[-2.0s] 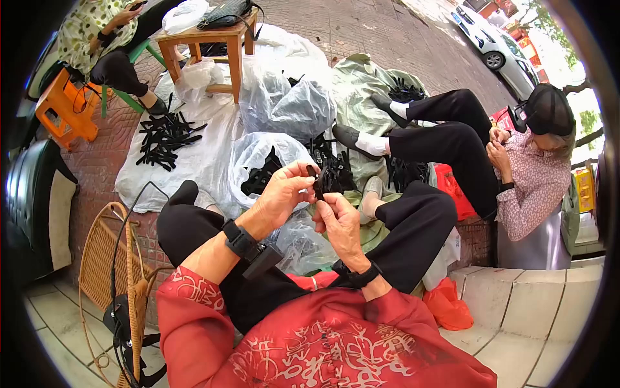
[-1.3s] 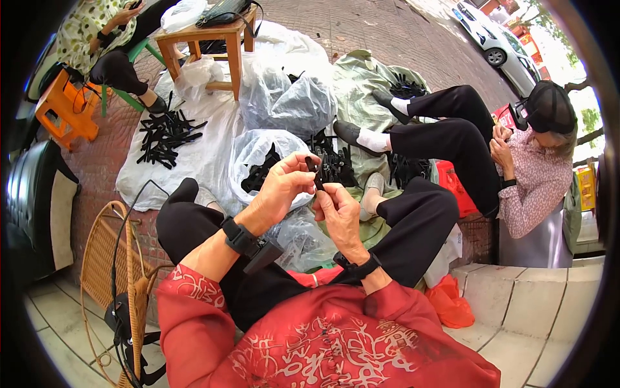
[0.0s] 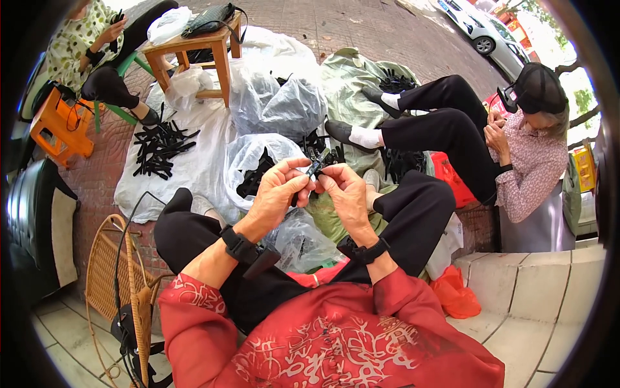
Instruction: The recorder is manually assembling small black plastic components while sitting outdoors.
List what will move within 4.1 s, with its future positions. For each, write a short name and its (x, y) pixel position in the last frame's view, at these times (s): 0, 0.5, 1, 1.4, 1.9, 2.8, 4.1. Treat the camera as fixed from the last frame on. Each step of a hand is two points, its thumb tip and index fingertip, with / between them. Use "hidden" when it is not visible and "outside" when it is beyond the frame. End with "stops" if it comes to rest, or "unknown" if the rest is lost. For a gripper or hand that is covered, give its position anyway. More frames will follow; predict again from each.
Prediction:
black plastic hair clip: (312, 172) (315, 179) (317, 181) (319, 181) (320, 190) (324, 199) (294, 216)
left hand: (305, 175)/(308, 165) (310, 182)/(315, 179) (312, 183)/(316, 182) (314, 183)/(317, 183) (316, 189)/(318, 192) (319, 198)/(318, 200) (286, 216)/(294, 215)
right hand: (320, 177)/(320, 172) (335, 179)/(329, 169) (327, 177)/(326, 167) (328, 176)/(324, 168) (333, 185)/(324, 174) (327, 207)/(325, 193) (294, 231)/(294, 210)

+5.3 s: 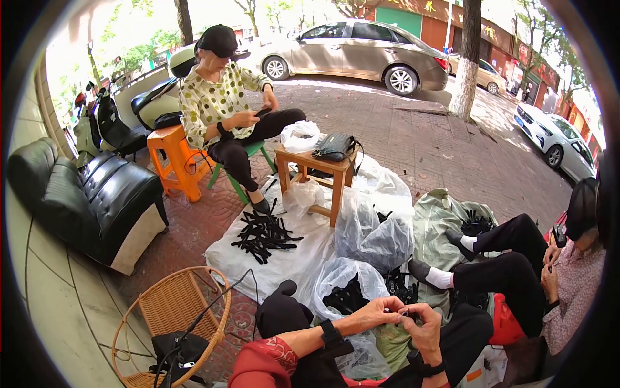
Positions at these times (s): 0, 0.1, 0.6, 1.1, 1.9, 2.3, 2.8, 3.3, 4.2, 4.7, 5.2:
black plastic hair clip: (406, 314) (407, 312) (402, 320) (392, 319) (390, 322) (389, 323) (389, 317) (389, 318) (390, 325) (387, 326) (383, 326)
left hand: (400, 319)/(404, 314) (400, 319)/(404, 311) (395, 317)/(392, 319) (387, 318)/(388, 319) (384, 320)/(386, 322) (382, 321)/(384, 322) (382, 318)/(384, 318) (383, 315)/(381, 316) (384, 326)/(385, 326) (381, 325)/(381, 324) (377, 326)/(376, 327)
right hand: (402, 319)/(407, 312) (403, 317)/(407, 310) (397, 324)/(400, 317) (390, 326)/(394, 314) (391, 327)/(394, 316) (394, 325)/(395, 317) (393, 321)/(393, 312) (390, 324)/(392, 315) (390, 331)/(393, 320) (387, 332)/(389, 322) (384, 332)/(386, 322)

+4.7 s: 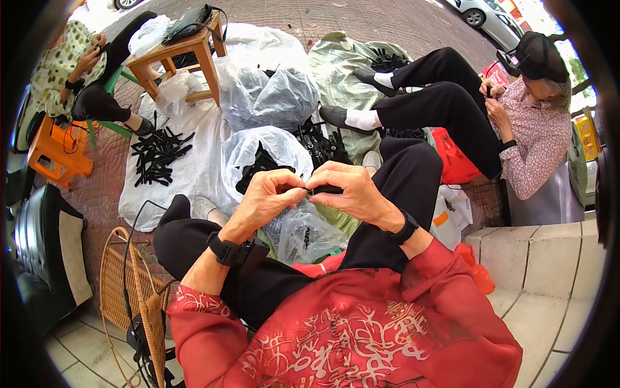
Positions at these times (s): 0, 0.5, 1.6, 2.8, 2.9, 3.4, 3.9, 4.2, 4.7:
black plastic hair clip: (312, 191) (307, 193) (303, 194) (304, 193) (302, 192) (309, 194) (302, 201) (303, 193) (308, 174)
left hand: (304, 193)/(305, 192) (300, 196)/(299, 197) (298, 190)/(296, 194) (300, 191)/(303, 191) (301, 192)/(303, 193) (300, 194)/(299, 197) (299, 197)/(296, 201) (301, 191)/(305, 192) (298, 176)/(306, 173)
right hand: (316, 199)/(312, 185) (312, 201)/(308, 187) (309, 199)/(305, 188) (311, 200)/(305, 189) (311, 200)/(305, 190) (312, 203)/(307, 191) (307, 209)/(303, 198) (310, 198)/(306, 189) (311, 179)/(304, 168)

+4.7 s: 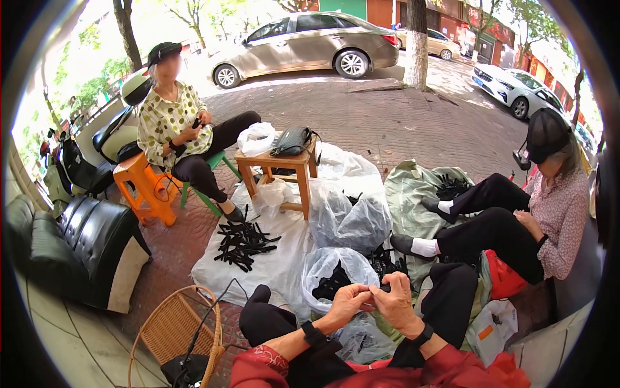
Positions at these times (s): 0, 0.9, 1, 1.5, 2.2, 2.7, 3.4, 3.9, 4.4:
left hand: (368, 292)/(374, 290) (366, 296)/(370, 294) (367, 297)/(370, 296) (371, 291)/(371, 284) (373, 299)/(369, 295) (376, 301)/(369, 302) (374, 300)/(379, 298) stops

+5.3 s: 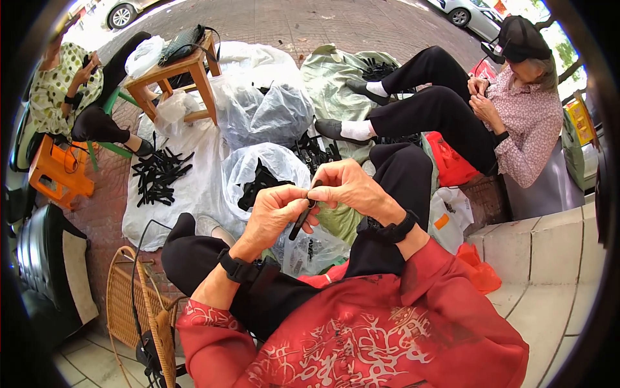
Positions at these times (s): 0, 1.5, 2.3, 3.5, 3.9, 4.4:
black plastic hair clip: (307, 208) (314, 169) (315, 186) (308, 185) (307, 179) (309, 185)
left hand: (305, 199)/(314, 199) (304, 175)/(306, 161) (310, 184)/(314, 178) (315, 186)/(316, 181) (312, 181)/(316, 171) (314, 185)/(323, 179)
right hand: (312, 193)/(316, 195) (327, 168)/(323, 172) (320, 184)/(314, 186) (318, 191)/(320, 190) stops

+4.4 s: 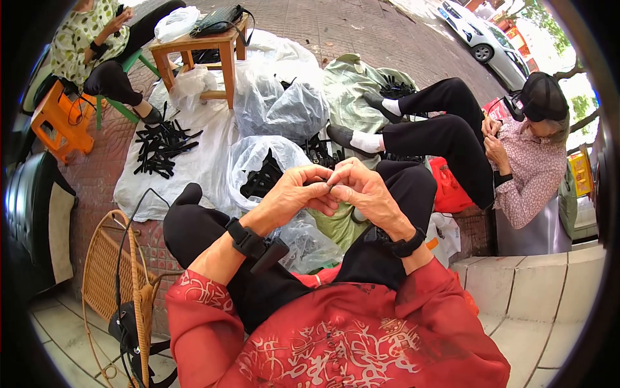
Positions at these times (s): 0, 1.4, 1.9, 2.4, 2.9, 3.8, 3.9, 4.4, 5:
black plastic hair clip: (325, 182) (330, 189) (329, 192) (328, 187) (329, 190) (330, 191) (331, 195) (330, 200) (323, 183)
left hand: (329, 183)/(338, 180) (326, 188)/(333, 187) (328, 189)/(338, 191) (321, 182)/(330, 181) (322, 185)/(322, 178) (322, 190)/(324, 192) (323, 191)/(325, 193) (314, 197)/(314, 198) (316, 176)/(321, 186)
right hand: (335, 190)/(332, 185) (341, 184)/(339, 183) (334, 196)/(338, 191) (330, 204)/(332, 182) (329, 204)/(329, 183) (330, 198)/(328, 183) (331, 199)/(329, 184) (332, 205)/(333, 193) (323, 200)/(327, 180)

